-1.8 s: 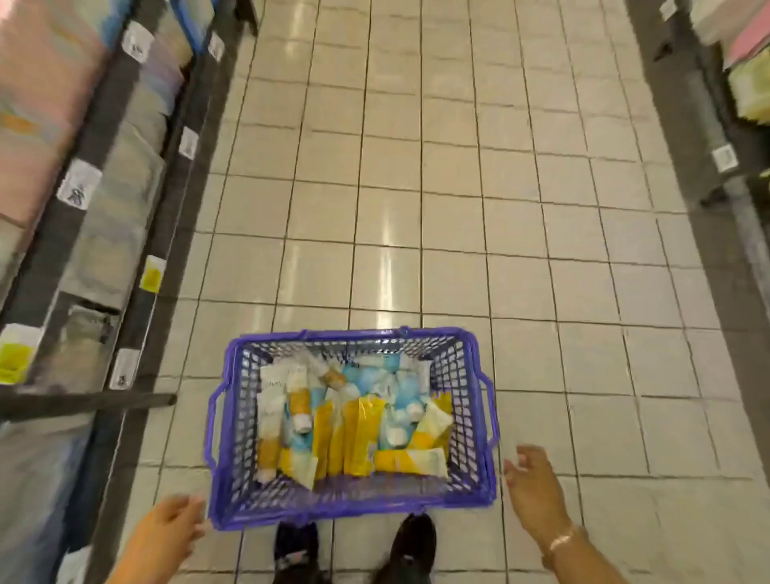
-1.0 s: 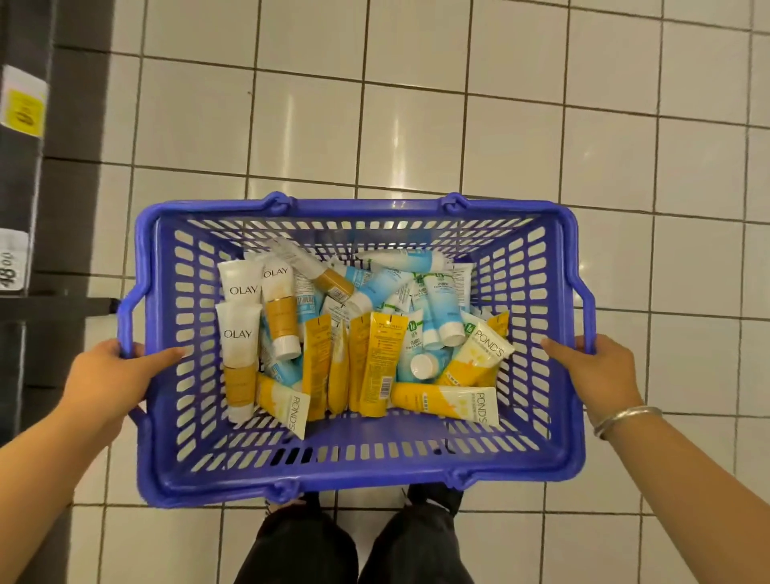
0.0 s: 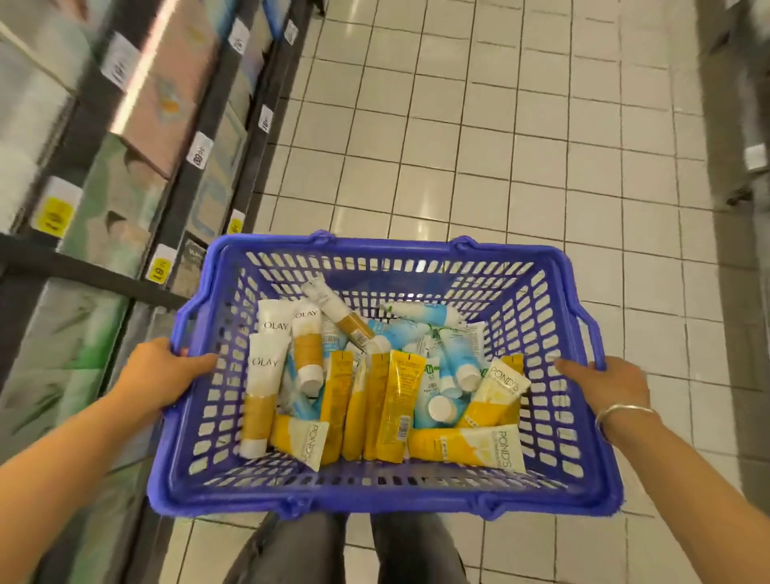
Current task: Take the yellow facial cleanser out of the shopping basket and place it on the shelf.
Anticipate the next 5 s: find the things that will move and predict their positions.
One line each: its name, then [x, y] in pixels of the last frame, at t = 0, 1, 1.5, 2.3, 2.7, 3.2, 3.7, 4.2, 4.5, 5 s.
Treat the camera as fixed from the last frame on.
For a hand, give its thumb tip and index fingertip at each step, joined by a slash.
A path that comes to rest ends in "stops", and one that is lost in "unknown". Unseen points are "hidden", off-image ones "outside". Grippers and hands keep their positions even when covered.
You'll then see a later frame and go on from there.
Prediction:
blue shopping basket: [387, 376] outside outside outside outside outside outside outside outside outside
left hand: [215, 355]/[186, 367] outside outside outside outside outside outside outside outside outside
right hand: [549, 349]/[573, 364] outside outside outside outside outside outside outside outside outside

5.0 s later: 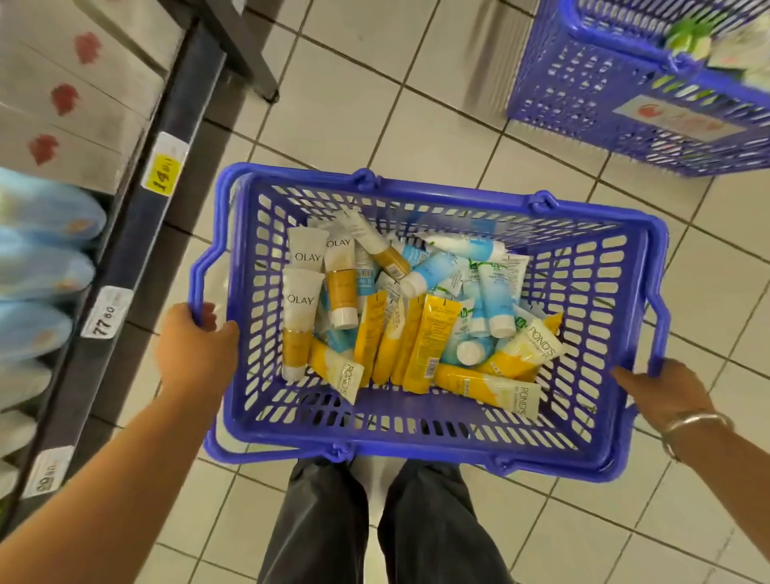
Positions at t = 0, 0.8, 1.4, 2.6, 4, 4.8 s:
left hand: [228, 319]/[213, 318] [294, 382]/[320, 336] [339, 370]/[343, 351] unknown
right hand: [609, 367]/[627, 379] [433, 355]/[429, 350] [408, 360]/[417, 358] unknown

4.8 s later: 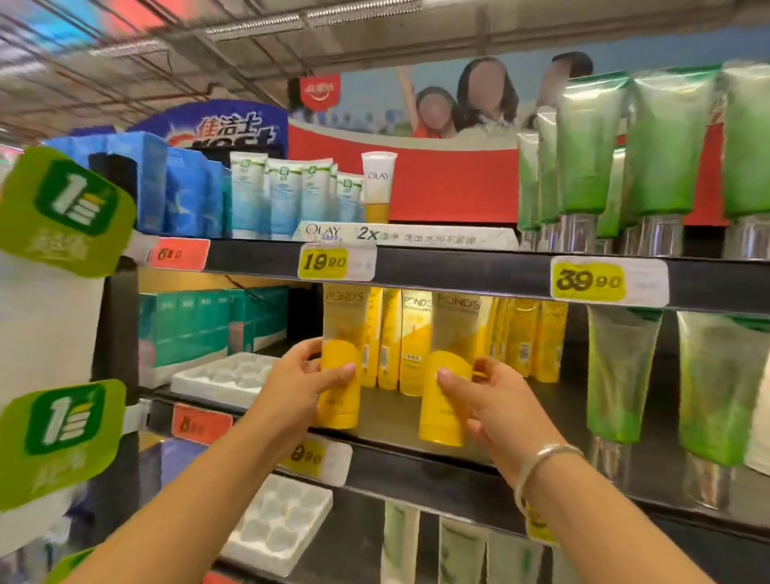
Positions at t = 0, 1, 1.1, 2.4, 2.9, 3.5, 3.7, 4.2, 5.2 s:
yellow Pond's cleanser tube: [342, 356] [350, 336] [347, 335] [344, 325] [285, 282] stops
yellow Pond's cleanser tube: [451, 367] [393, 339] [390, 338] [383, 329] [320, 286] stops
left hand: [354, 364]/[341, 340] [362, 347]/[342, 324] [363, 349]/[339, 325] [353, 345]/[333, 327] [332, 341]/[326, 333] outside outside unknown
right hand: [431, 366]/[452, 351] [376, 352]/[406, 331] [372, 356]/[401, 333] [373, 358]/[398, 341] [387, 344]/[381, 343] outside unknown

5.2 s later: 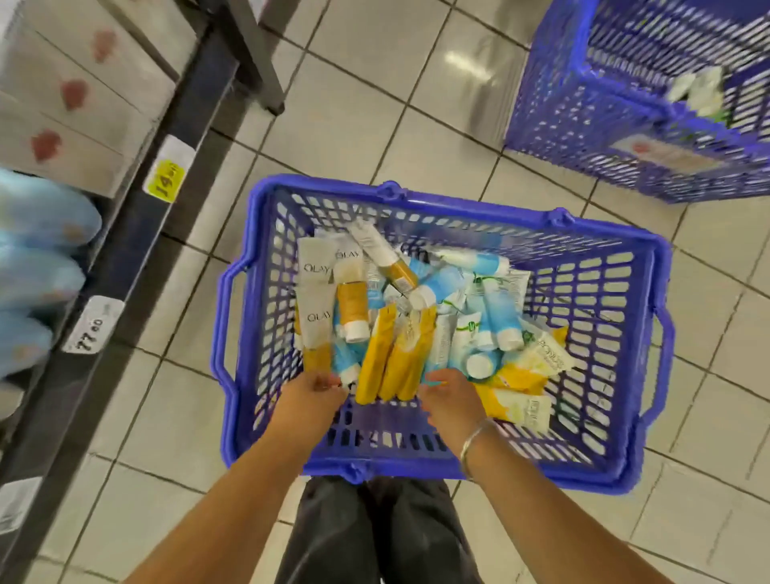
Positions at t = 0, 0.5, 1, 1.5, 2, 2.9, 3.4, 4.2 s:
yellow Pond's cleanser tube: [377, 353] [365, 351] [373, 360] [348, 357] outside hidden hidden hidden
yellow Pond's cleanser tube: [401, 355] [393, 358] [438, 355] [436, 368] [211, 428] hidden hidden hidden
left hand: [342, 385]/[342, 384] [367, 385]/[359, 371] [380, 365]/[376, 368] [355, 351]/[363, 354] outside/[40, 464] unknown
right hand: [418, 387]/[418, 385] [388, 355]/[407, 345] [437, 333]/[435, 326] [425, 349]/[424, 335] [190, 373]/[176, 353] unknown

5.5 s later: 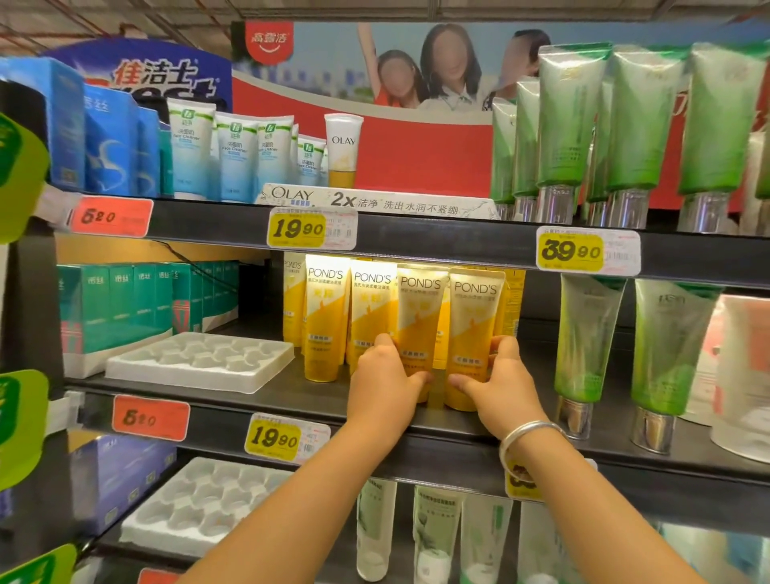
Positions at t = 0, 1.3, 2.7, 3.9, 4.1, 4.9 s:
yellow Pond's cleanser tube: [419, 328] [421, 312] stops
yellow Pond's cleanser tube: [472, 338] [470, 319] stops
left hand: [430, 362]/[399, 340] [439, 352]/[428, 342] unknown
right hand: [447, 371]/[477, 341] [487, 344]/[486, 332] unknown

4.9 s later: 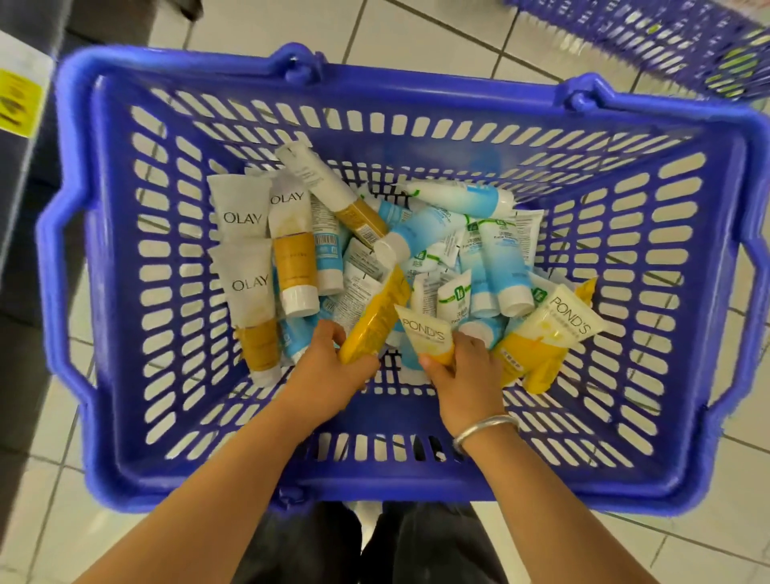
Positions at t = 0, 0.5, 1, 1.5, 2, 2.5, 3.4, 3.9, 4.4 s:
yellow Pond's cleanser tube: [375, 318] [298, 312] hidden hidden hidden hidden hidden hidden hidden
yellow Pond's cleanser tube: [428, 336] [469, 343] hidden hidden hidden hidden hidden hidden hidden
left hand: [374, 354]/[353, 342] [247, 290]/[322, 337] unknown
right hand: [424, 351]/[437, 328] [454, 316]/[441, 299] unknown

